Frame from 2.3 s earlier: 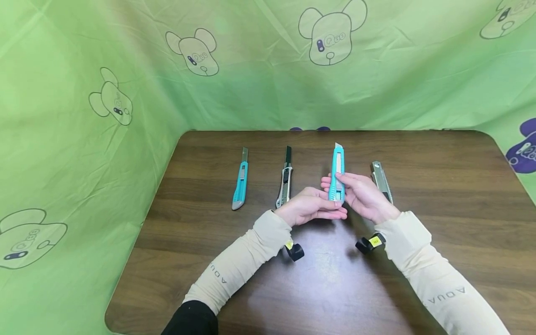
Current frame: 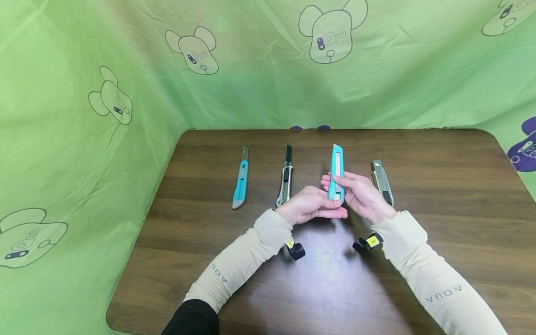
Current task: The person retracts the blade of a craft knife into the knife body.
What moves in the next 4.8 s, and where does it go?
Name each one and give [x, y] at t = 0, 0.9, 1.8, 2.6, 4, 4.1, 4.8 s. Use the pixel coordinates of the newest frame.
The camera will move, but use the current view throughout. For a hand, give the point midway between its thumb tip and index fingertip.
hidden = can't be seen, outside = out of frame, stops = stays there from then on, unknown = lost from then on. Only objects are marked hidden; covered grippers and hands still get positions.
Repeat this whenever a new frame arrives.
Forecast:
wide teal craft knife: [337, 177] [336, 176] [335, 175] [335, 174] [330, 184] stops
left hand: [350, 205] [350, 203] [349, 201] [349, 200] [339, 204] stops
right hand: [337, 175] [336, 175] [336, 174] [335, 175] [335, 187] [335, 189] [341, 193]

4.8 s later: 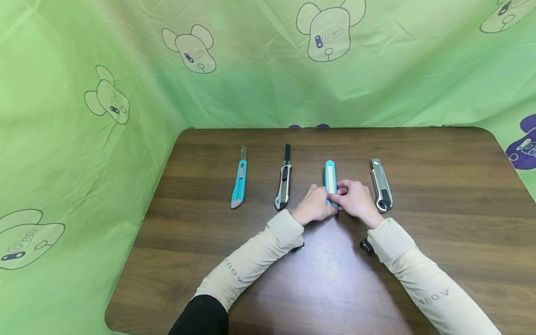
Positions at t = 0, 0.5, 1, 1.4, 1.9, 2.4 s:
left hand: [338, 207] [339, 196] [339, 194] [340, 199] [322, 187] [281, 184]
right hand: [339, 191] [344, 188] [344, 187] [344, 187] [346, 176] [327, 172]

